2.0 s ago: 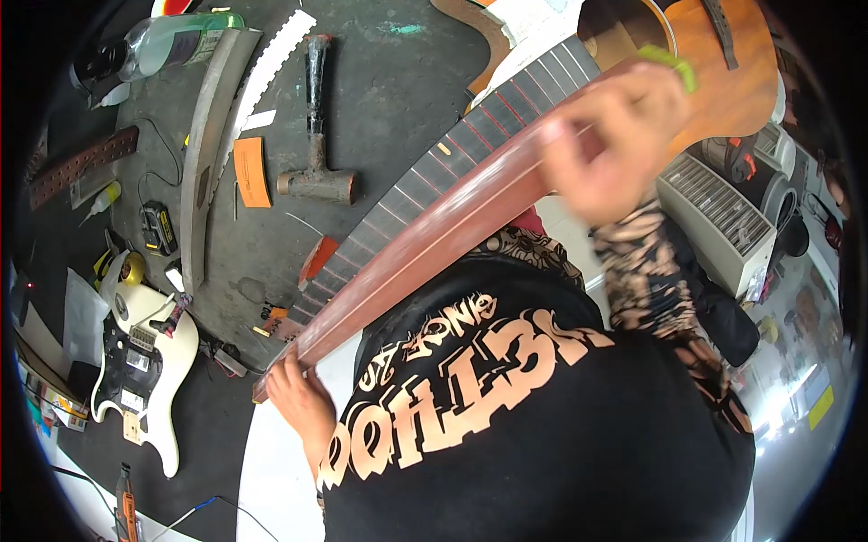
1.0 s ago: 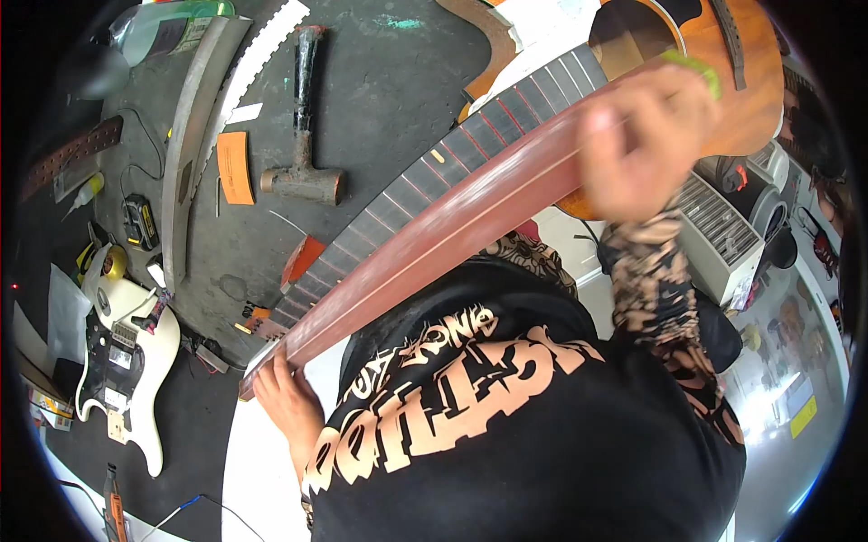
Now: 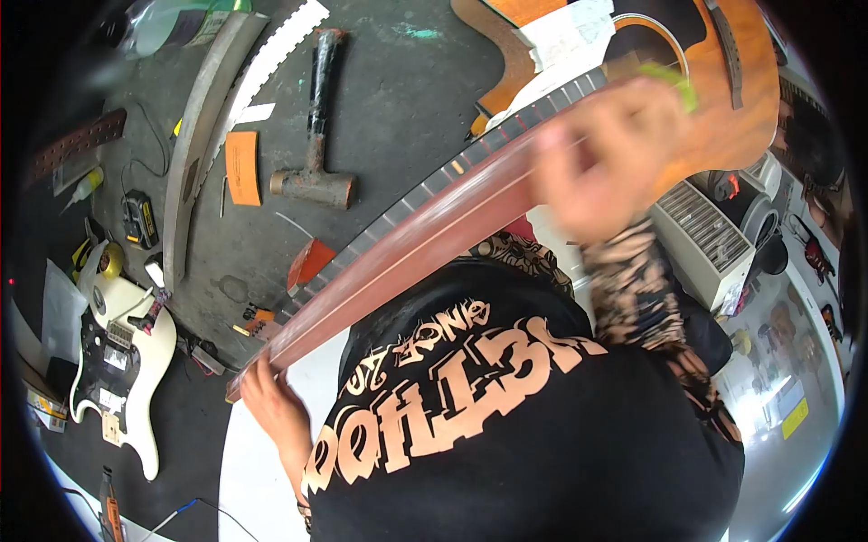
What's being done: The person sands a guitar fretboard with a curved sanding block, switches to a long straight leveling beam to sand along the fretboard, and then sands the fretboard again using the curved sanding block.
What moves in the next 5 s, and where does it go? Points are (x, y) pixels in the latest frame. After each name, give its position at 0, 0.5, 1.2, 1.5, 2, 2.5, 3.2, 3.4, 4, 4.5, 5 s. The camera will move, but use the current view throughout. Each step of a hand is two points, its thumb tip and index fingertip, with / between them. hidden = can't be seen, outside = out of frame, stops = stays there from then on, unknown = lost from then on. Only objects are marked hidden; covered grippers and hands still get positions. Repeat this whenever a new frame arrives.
long red sandpaper-covered leveling beam: (427, 233) (415, 237) (402, 233) (431, 209) (419, 235) (445, 224) (436, 250) (464, 238) (446, 250) (465, 227) (447, 228)
left hand: (280, 376)/(263, 351) (266, 373)/(250, 349) (253, 371)/(237, 348) (261, 366)/(245, 341) (267, 374)/(250, 350) (276, 368)/(260, 345) (279, 377)/(263, 355) (298, 365)/(284, 340) (283, 377)/(270, 356) (290, 366)/(277, 341) (276, 365)/(262, 341)
right hand: (543, 132)/(564, 127) (532, 131)/(552, 134) (499, 134)/(522, 129) (551, 102)/(567, 98) (536, 140)/(552, 132) (587, 123)/(600, 124) (570, 153)/(579, 155) (634, 122)/(645, 120) (576, 160)/(587, 161) (612, 118)/(625, 123) (582, 120)/(600, 118)

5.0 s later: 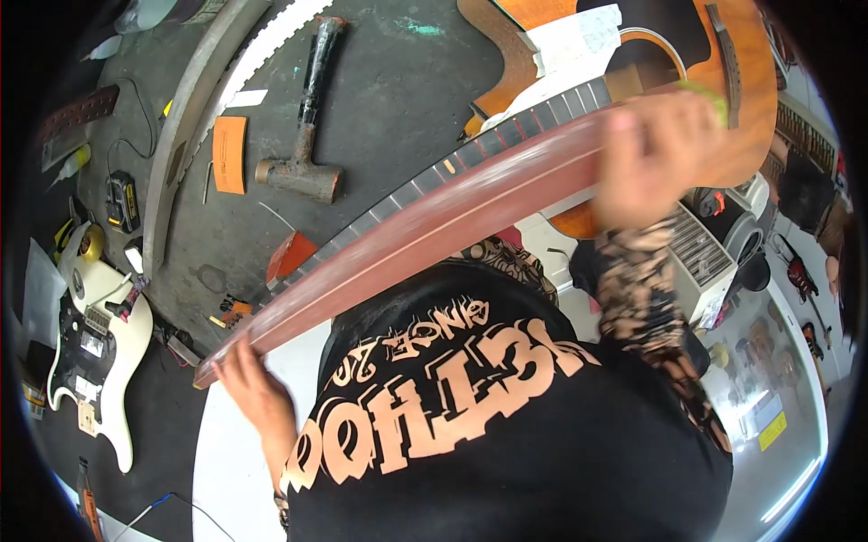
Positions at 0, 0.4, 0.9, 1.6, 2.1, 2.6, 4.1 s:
long red sandpaper-covered leveling beam: (434, 228) (418, 226) (399, 233) (396, 229) (417, 204) (421, 286) (444, 244)
left hand: (252, 360)/(239, 334) (246, 362)/(234, 336) (235, 368)/(223, 342) (230, 365)/(218, 339) (234, 360)/(221, 334) (237, 387)/(224, 365) (350, 307)/(310, 287)
right hand: (580, 128)/(599, 128) (572, 121)/(588, 118) (521, 127)/(541, 126) (506, 117)/(531, 121) (559, 86)/(579, 92) (566, 217)/(573, 215) (634, 159)/(595, 137)

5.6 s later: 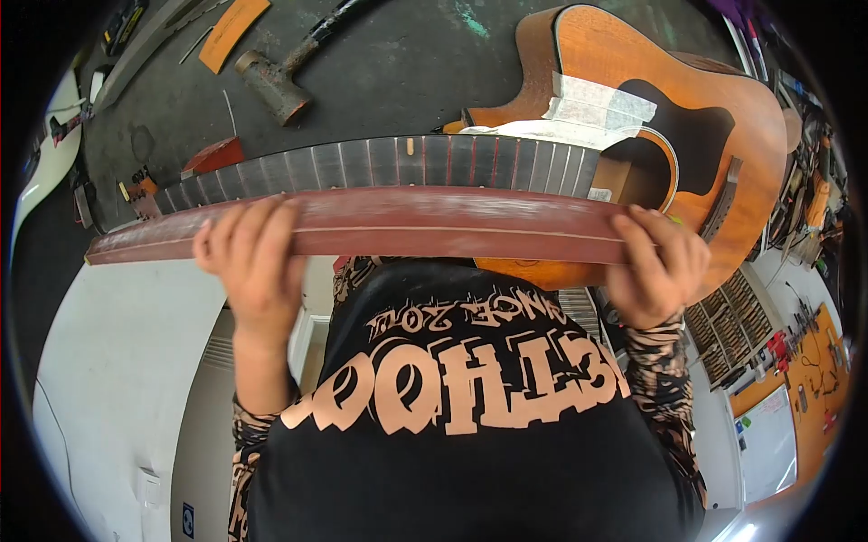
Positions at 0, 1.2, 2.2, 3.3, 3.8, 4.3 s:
long red sandpaper-covered leveling beam: (414, 224) (437, 208) (397, 185) (391, 164) (391, 167) (427, 203)
left hand: (272, 243)/(279, 200) (277, 231)/(285, 182) (249, 219)/(240, 178) (246, 193)/(236, 151) (248, 200)/(234, 163) (300, 220)/(300, 174)
right hand: (614, 241)/(603, 210) (633, 225)/(620, 188) (603, 205)/(558, 176) (600, 186)/(557, 144) (596, 189)/(542, 149) (621, 229)/(603, 198)

